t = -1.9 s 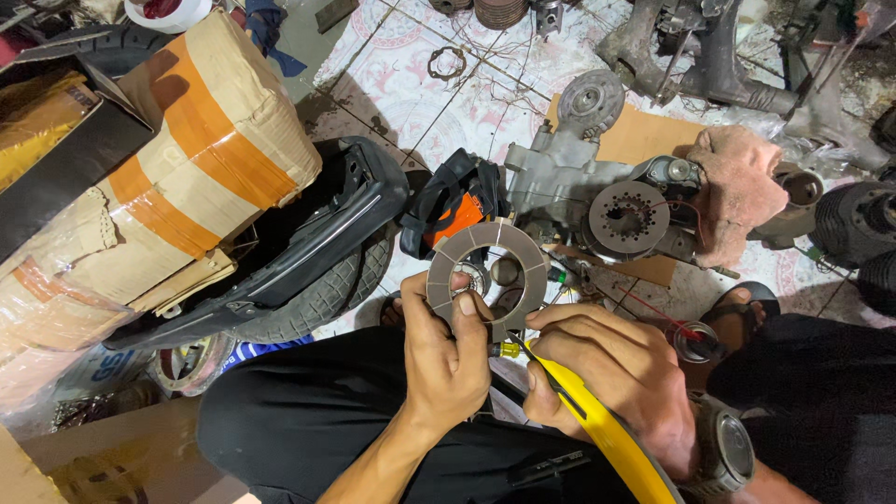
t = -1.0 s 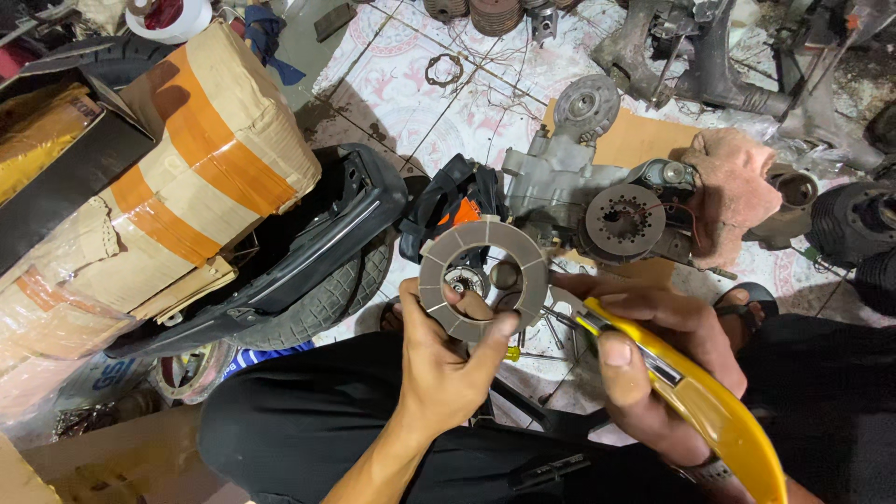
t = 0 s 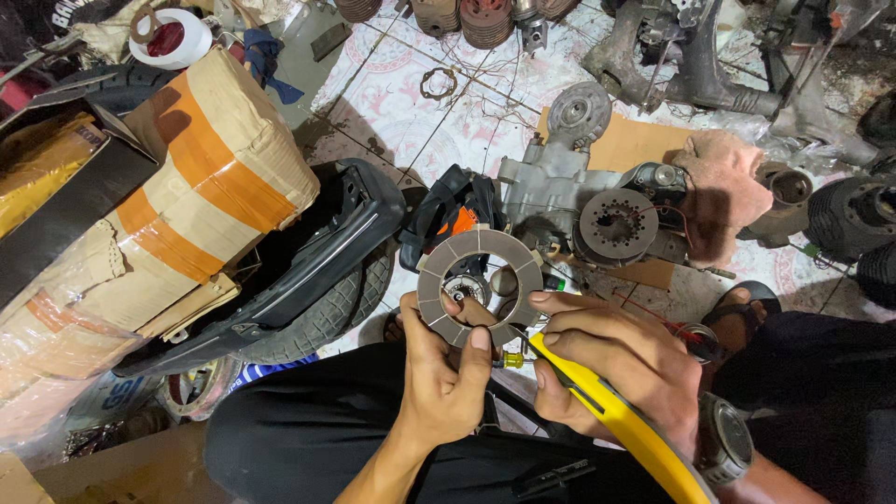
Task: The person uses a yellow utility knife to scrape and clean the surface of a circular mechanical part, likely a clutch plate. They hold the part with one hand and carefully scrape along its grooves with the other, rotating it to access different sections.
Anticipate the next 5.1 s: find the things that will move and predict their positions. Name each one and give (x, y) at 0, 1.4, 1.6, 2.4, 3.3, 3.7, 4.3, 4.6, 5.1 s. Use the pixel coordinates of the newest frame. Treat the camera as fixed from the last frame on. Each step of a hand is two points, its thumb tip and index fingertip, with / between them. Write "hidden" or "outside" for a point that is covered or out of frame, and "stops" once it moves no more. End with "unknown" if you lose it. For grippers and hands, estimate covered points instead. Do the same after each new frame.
yellow utility knife: (620, 420) (608, 421) (608, 420) (606, 417) (601, 421) (599, 422) (612, 409) (607, 408) (603, 408)

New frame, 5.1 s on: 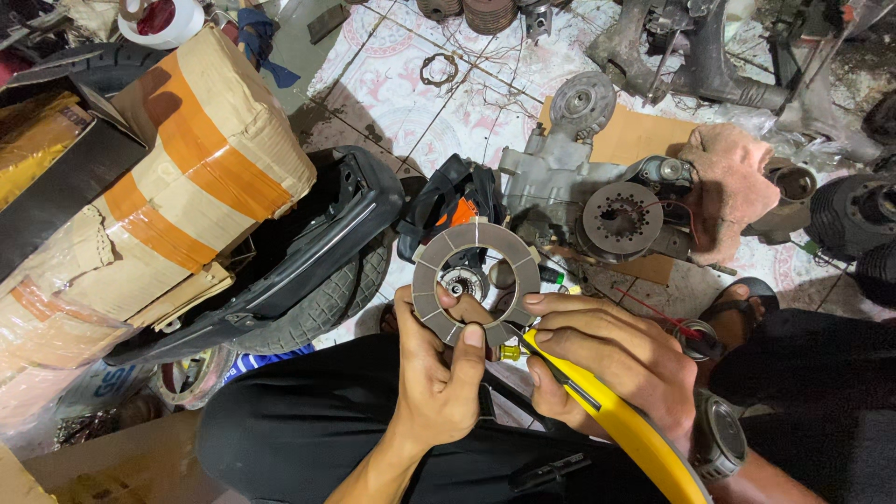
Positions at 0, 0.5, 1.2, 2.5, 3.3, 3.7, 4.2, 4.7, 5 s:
right hand: (530, 358)/(541, 338) (527, 360)/(533, 340) (525, 360)/(532, 338) (523, 369)/(535, 344) (521, 353)/(522, 347) stops

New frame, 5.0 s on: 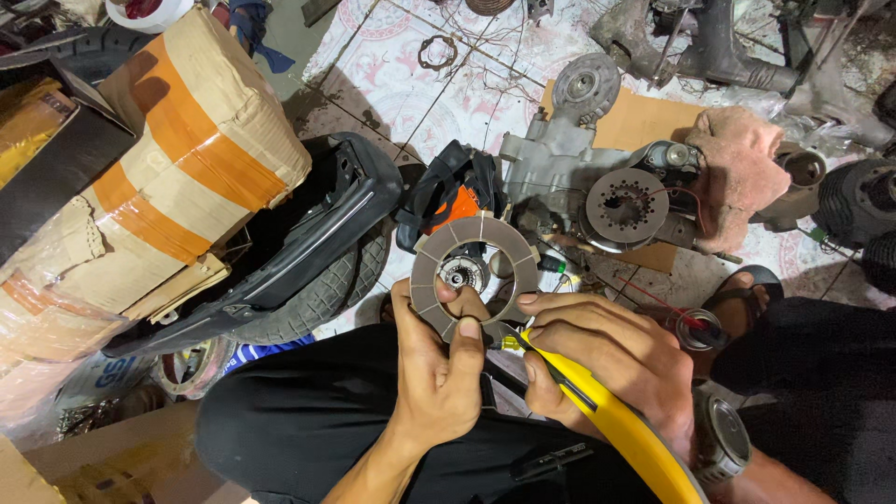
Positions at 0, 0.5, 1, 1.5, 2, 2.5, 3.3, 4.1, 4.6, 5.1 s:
yellow utility knife: (610, 410) (608, 418) (612, 418) (619, 417) (637, 410) (623, 407) (633, 416) stops
right hand: (523, 356)/(524, 339) (521, 357)/(527, 345) (524, 360)/(530, 349) (529, 360)/(531, 346) (536, 368)/(544, 340) (527, 356)/(534, 334) (534, 377)/(543, 343) (533, 371)/(539, 342) (526, 361)/(532, 349) (537, 371)/(539, 351)

